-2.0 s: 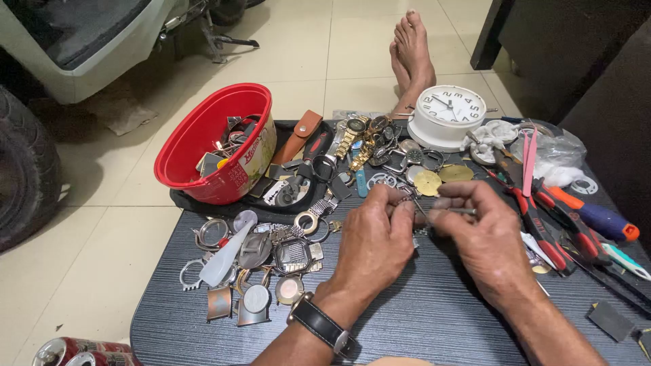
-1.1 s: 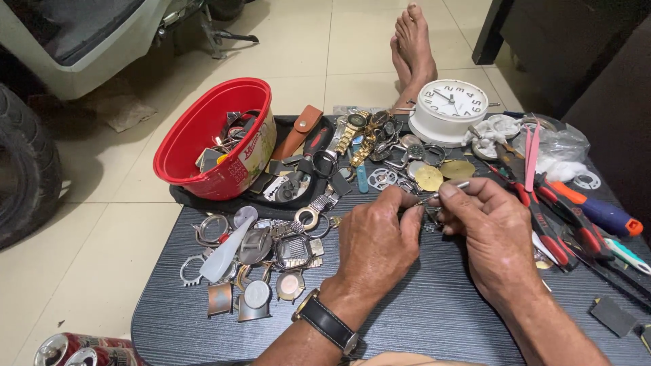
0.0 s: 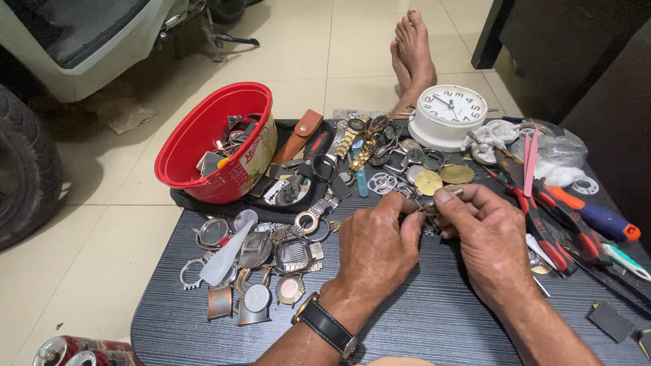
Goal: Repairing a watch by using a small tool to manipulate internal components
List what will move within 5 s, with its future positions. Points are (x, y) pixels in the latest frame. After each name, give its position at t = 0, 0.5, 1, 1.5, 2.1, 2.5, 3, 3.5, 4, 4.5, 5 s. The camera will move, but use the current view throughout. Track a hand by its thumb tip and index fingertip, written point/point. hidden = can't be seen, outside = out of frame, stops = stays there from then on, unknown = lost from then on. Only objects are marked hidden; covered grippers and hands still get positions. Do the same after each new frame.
silver metal link watch band: (425, 215) (425, 214) (420, 206) (429, 221) (412, 204) (411, 199) (418, 213) (406, 211) (414, 204) (423, 220) (417, 211)
small silver precision screwdriver: (441, 199) (441, 199) (440, 201) (479, 196) hidden hidden hidden hidden (432, 197) hidden hidden
left hand: (416, 220)/(410, 219) (414, 219)/(411, 219) (416, 223)/(408, 228) (417, 209)/(415, 206) (408, 198)/(407, 201) (404, 198)/(405, 198) (407, 210)/(410, 204) (390, 213)/(408, 172) (417, 216)/(421, 196) (407, 215)/(425, 200) (393, 236)/(411, 194)
right hand: (441, 199)/(437, 201) (440, 201)/(436, 201) (431, 208)/(437, 209) (466, 193)/(457, 199) (423, 217)/(420, 215) (427, 213)/(419, 215) (433, 223)/(432, 225) (416, 221)/(415, 225) (439, 203)/(431, 206) (440, 197)/(429, 219) (440, 204)/(422, 211)

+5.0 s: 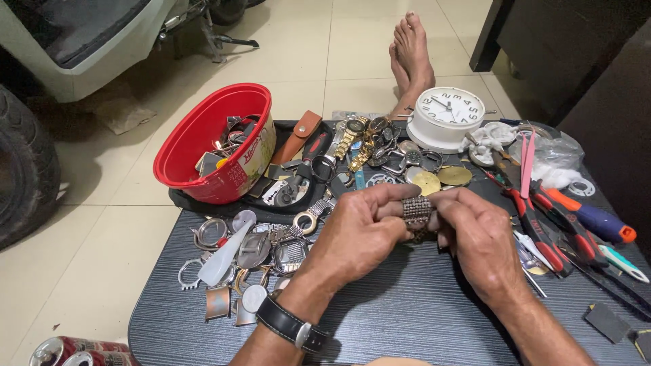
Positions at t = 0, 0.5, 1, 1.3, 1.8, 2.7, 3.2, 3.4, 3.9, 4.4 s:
silver metal link watch band: (416, 210) (412, 206) (409, 206) (402, 203) (407, 204) (415, 217) (412, 212) (414, 217) (412, 211) (412, 211)
left hand: (392, 235)/(409, 194) (397, 210)/(403, 207) (396, 210)/(390, 210) (409, 211)/(401, 206) (404, 209)/(400, 198) (408, 213)/(409, 204) (405, 211)/(405, 202) (403, 215)/(405, 203) (410, 219)/(410, 215) (412, 220)/(411, 221)
right hand: (438, 203)/(421, 211) (412, 229)/(411, 202) (411, 223)/(411, 208) (428, 209)/(414, 216) (439, 205)/(431, 183) (454, 206)/(439, 198) (434, 213)/(425, 196) (442, 203)/(426, 199) (441, 193)/(432, 206) (433, 196)/(428, 208)

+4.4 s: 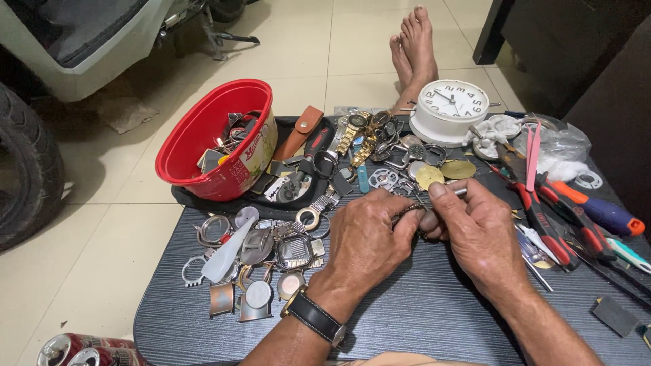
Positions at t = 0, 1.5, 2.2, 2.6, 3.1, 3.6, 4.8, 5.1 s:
small silver precision screwdriver: (444, 197) (444, 198) (444, 198) (444, 202) (438, 203) (439, 197) (429, 208) (426, 212)
left hand: (414, 216)/(414, 216) (415, 216)/(414, 217) (413, 217)/(414, 217) (412, 221)/(410, 223) (416, 224)/(413, 228) (415, 225)/(415, 228) (404, 196)/(406, 194) (408, 213)/(408, 208)
right hand: (436, 191)/(430, 203) (435, 193)/(431, 205) (435, 194)/(431, 205) (431, 201)/(434, 210) (426, 207)/(440, 223) (426, 207)/(435, 227) (422, 220)/(422, 217) (421, 221)/(420, 218)

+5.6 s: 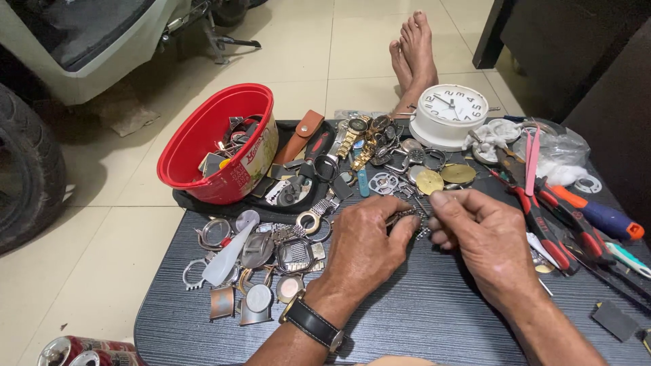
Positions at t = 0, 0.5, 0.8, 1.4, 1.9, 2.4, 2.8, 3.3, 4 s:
left hand: (410, 223)/(408, 214) (415, 224)/(410, 220) (415, 223)/(410, 221) (417, 224)/(411, 219) (415, 222)/(412, 219) (410, 225)/(410, 219) (412, 224)/(414, 216) (410, 206)/(410, 206) (408, 221)/(404, 229)
right hand: (439, 202)/(430, 205) (446, 197)/(433, 201) (442, 199)/(434, 206) (442, 199)/(434, 202) (444, 198)/(436, 207) (421, 215)/(428, 226) (423, 215)/(428, 224) (426, 218)/(423, 207) (434, 205)/(424, 197)

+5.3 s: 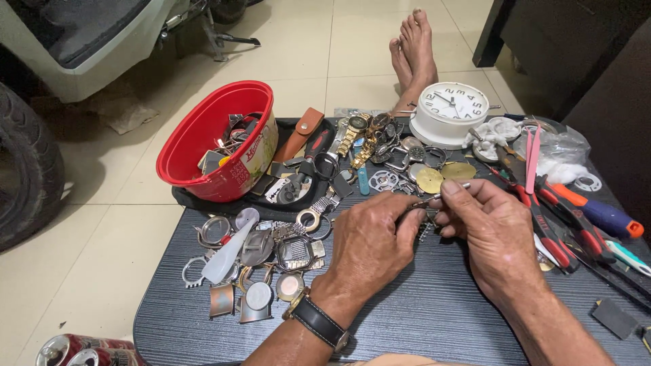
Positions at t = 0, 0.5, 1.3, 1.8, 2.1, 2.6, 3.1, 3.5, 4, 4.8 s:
silver metal link watch band: (423, 213) (424, 214) (425, 214) (425, 214) (425, 215) (427, 216) (421, 215) (426, 220) (407, 194) (414, 205)
small silver precision screwdriver: (446, 194) (447, 196) (445, 196) (445, 196) (444, 197) (448, 198) (441, 203) (455, 196) (434, 207) (442, 200)
left hand: (416, 215)/(417, 208) (416, 218)/(419, 207) (417, 217)/(418, 206) (417, 218)/(418, 206) (417, 220)/(418, 207) (416, 219)/(419, 211) (418, 222)/(415, 227) (417, 223)/(420, 218) (410, 202)/(411, 200) (408, 217)/(402, 220)
right hand: (451, 189)/(445, 194) (451, 187)/(446, 196) (451, 190)/(446, 196) (450, 191)/(445, 196) (451, 190)/(446, 198) (442, 197)/(442, 200) (428, 207)/(437, 214) (439, 195)/(445, 199) (421, 218)/(414, 208) (430, 218)/(426, 208)

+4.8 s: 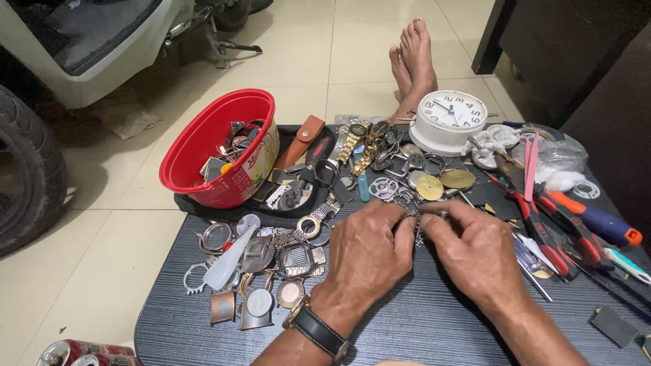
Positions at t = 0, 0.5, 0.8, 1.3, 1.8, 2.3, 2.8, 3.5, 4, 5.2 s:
silver metal link watch band: (413, 211) (421, 223) (422, 224) (421, 223) (421, 221) (421, 223) (421, 222) (420, 224) (419, 224) (400, 207)
small silver precision screwdriver: (440, 206) (445, 201) (440, 204) (437, 206) (440, 208) (442, 208) (444, 207) (441, 207) (442, 208) (428, 216)
left hand: (407, 223)/(401, 226) (416, 227)/(414, 224) (418, 225)/(415, 223) (417, 226)/(414, 223) (417, 228)/(414, 223) (416, 228)/(412, 230) (415, 225)/(415, 217) (416, 226)/(415, 219) (417, 227)/(413, 231) (415, 210)/(414, 208)
right hand: (429, 224)/(425, 214) (448, 198)/(441, 197) (441, 205)/(438, 199) (438, 207)/(436, 200) (438, 209)/(436, 203) (435, 213)/(437, 208) (442, 203)/(439, 209) (440, 203)/(436, 208) (430, 210)/(435, 215) (418, 230)/(416, 222)

